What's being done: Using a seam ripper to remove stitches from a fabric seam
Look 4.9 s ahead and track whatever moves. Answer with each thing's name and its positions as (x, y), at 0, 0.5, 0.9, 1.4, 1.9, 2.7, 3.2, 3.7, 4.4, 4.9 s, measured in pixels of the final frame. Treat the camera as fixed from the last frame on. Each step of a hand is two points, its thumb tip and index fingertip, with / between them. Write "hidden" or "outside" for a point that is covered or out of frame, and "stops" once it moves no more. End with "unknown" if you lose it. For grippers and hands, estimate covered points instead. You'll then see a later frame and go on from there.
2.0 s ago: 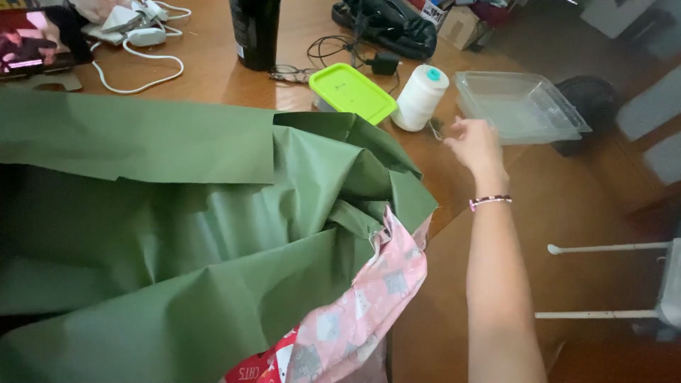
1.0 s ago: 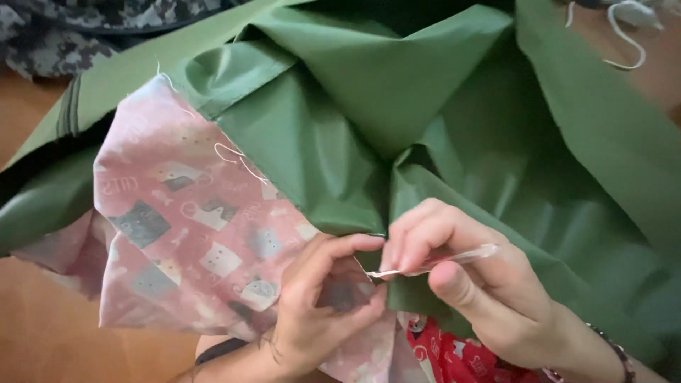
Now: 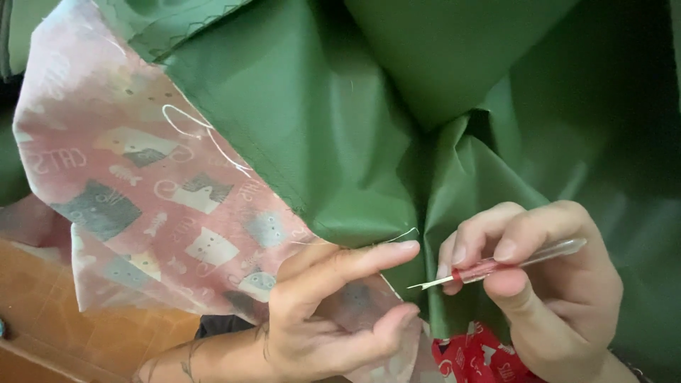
seam ripper with red and clear handle: (492, 266) (491, 271) (479, 266) (477, 270) (491, 291) (484, 266) (476, 268) (520, 303) (480, 258) (468, 250)
left hand: (415, 307)/(401, 246) (415, 298)/(396, 251) (414, 297)/(394, 253) (415, 299)/(397, 252) (415, 292)/(401, 248) (415, 296)/(401, 251) (411, 294)/(401, 253) (414, 301)/(395, 249) (369, 282)/(366, 255) (367, 277)/(363, 254)
right hand: (504, 278)/(505, 263) (505, 280)/(509, 262) (487, 280)/(497, 260) (475, 282)/(490, 263) (522, 283)/(495, 270) (488, 276)/(503, 256) (477, 275)/(478, 262) (551, 295)/(532, 284) (501, 267)/(498, 243) (478, 258)/(482, 239)

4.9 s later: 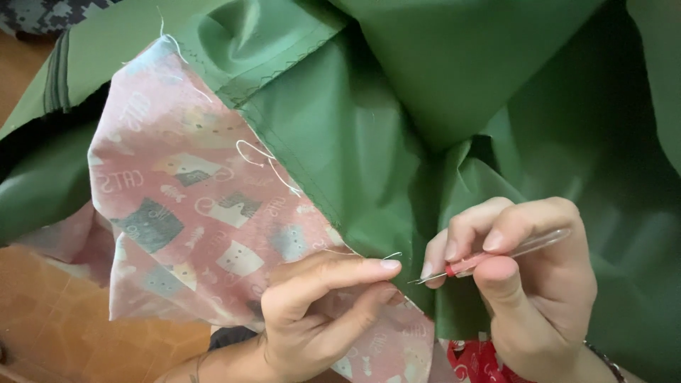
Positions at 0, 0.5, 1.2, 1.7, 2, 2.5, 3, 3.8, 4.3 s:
seam ripper with red and clear handle: (484, 259) (469, 246) (471, 244) (456, 256) (480, 258) (455, 287) (471, 252) (465, 254) (466, 252)
left hand: (391, 285)/(389, 263) (390, 281)/(391, 260) (390, 281)/(387, 260) (393, 282)/(388, 261) (399, 286)/(398, 258) (390, 286)/(352, 262) (369, 280)/(336, 257) stops
right hand: (494, 265)/(494, 249) (479, 245)/(477, 237) (483, 241)/(483, 234) (469, 247)/(463, 249) (504, 237)/(489, 242) (466, 291)/(461, 288) (492, 248)/(483, 243) (477, 257)/(477, 245) (474, 254)/(477, 244)

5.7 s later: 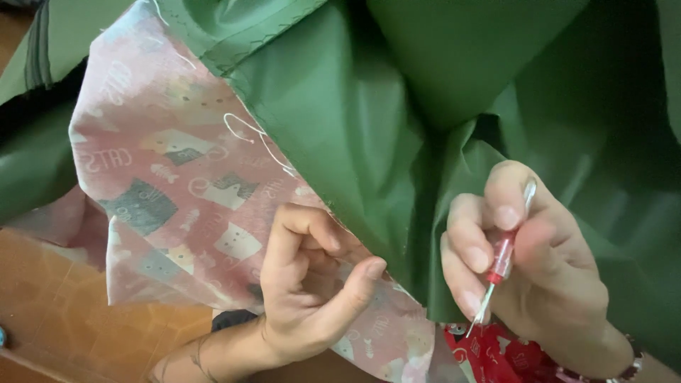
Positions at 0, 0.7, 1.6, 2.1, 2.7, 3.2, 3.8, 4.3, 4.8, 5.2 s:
seam ripper with red and clear handle: (503, 253) (474, 173) (414, 159) (402, 154) (401, 158) (385, 167) (407, 159) (406, 161) (397, 180) (409, 167)
green fabric sewn to pink cat-print fabric: (399, 160) (378, 154) (347, 129) (348, 125) (350, 128) (347, 120) (350, 131) stops
left hand: (378, 265)/(332, 250) (339, 222)/(337, 221) (319, 220)/(318, 213) (318, 213)/(322, 221) (319, 215)/(320, 222) (286, 216)/(336, 207) (312, 209)/(318, 231) (312, 210)/(311, 232) (315, 208)/(309, 234) (310, 207)/(313, 228)
right hand: (534, 232)/(506, 234) (516, 160)/(497, 142) (430, 152)/(441, 138) (428, 139)/(419, 138) (424, 144)/(420, 142) (404, 150)/(398, 156) (426, 145)/(421, 144) (429, 152)/(424, 146) (418, 164)/(409, 165) (427, 157)/(425, 153)

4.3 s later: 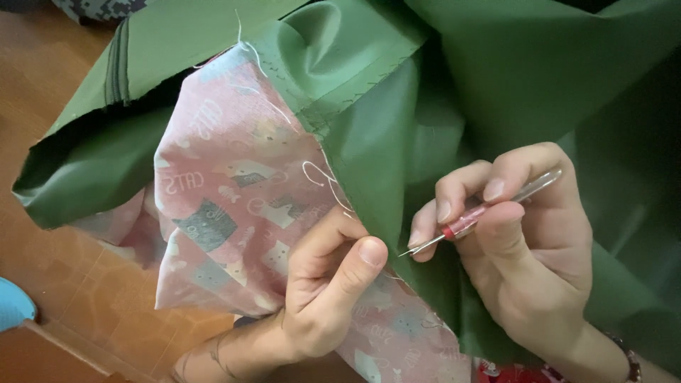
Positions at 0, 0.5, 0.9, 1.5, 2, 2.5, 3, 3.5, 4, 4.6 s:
seam ripper with red and clear handle: (477, 215) (467, 233) (479, 221) (470, 243) (482, 224) (475, 227) (484, 227) (484, 232) (484, 239) (491, 233)
left hand: (371, 247)/(365, 266) (371, 243)/(362, 267) (369, 244)/(367, 261) (368, 242)/(359, 261) (364, 239)/(362, 259) (363, 240)/(358, 259) (358, 235)/(366, 251) (359, 235)/(358, 252) (366, 238)/(364, 258) (355, 228)/(357, 247)
right hand: (506, 212)/(494, 200) (495, 224)/(478, 218) (504, 218)/(494, 207) (493, 232)/(478, 224) (510, 221)/(496, 210) (497, 225)/(485, 213) (507, 217)/(494, 213) (503, 234)/(496, 218) (502, 227)/(491, 230) (518, 228)/(497, 220)

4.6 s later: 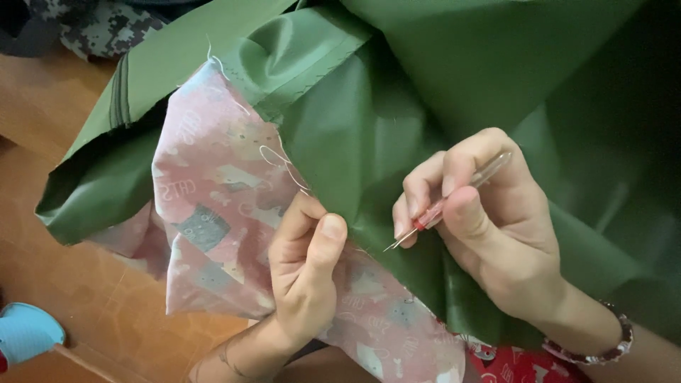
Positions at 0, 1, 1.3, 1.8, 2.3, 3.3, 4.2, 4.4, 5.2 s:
seam ripper with red and clear handle: (442, 206) (437, 213) (438, 205) (433, 222) (448, 212) (442, 213) (430, 224) (460, 234) (444, 217)
left hand: (330, 219)/(336, 237) (331, 220)/(331, 240) (330, 217)/(329, 239) (330, 217)/(328, 241) (321, 213)/(328, 229) (322, 212)/(320, 238) (323, 211)/(325, 233) (317, 209)/(325, 223) (317, 207)/(326, 227)
right hand: (459, 197)/(450, 196) (451, 210)/(447, 201) (450, 198)/(446, 197) (444, 218)/(440, 220) (463, 202)/(453, 200) (453, 205)/(447, 204) (438, 214)/(435, 218) (462, 218)/(453, 228) (456, 210)/(453, 204)

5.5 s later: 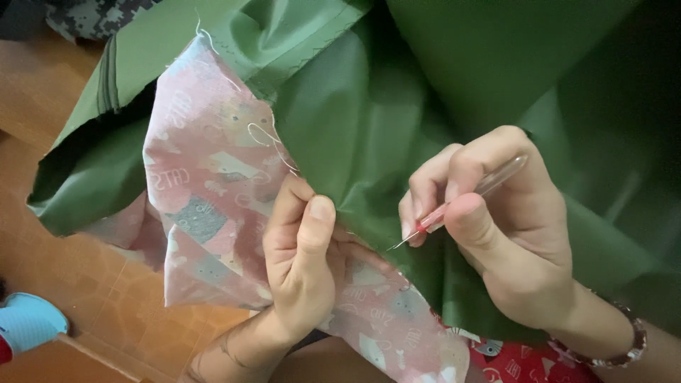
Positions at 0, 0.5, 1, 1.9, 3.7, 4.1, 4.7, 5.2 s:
seam ripper with red and clear handle: (449, 209) (458, 224) (510, 221) (496, 362) hidden hidden hidden hidden
green fabric sewn to pink cat-print fabric: (383, 151) (380, 153) (382, 151) (409, 164) hidden (497, 172) (406, 168) (451, 116)
left hand: (317, 201)/(329, 213) (319, 201)/(330, 216) (314, 198)/(317, 222) (310, 195)/(314, 217) unknown
right hand: (458, 203)/(455, 201) (469, 213)/(462, 222) (505, 188)/(502, 212) (466, 286)/(450, 344) outside unknown

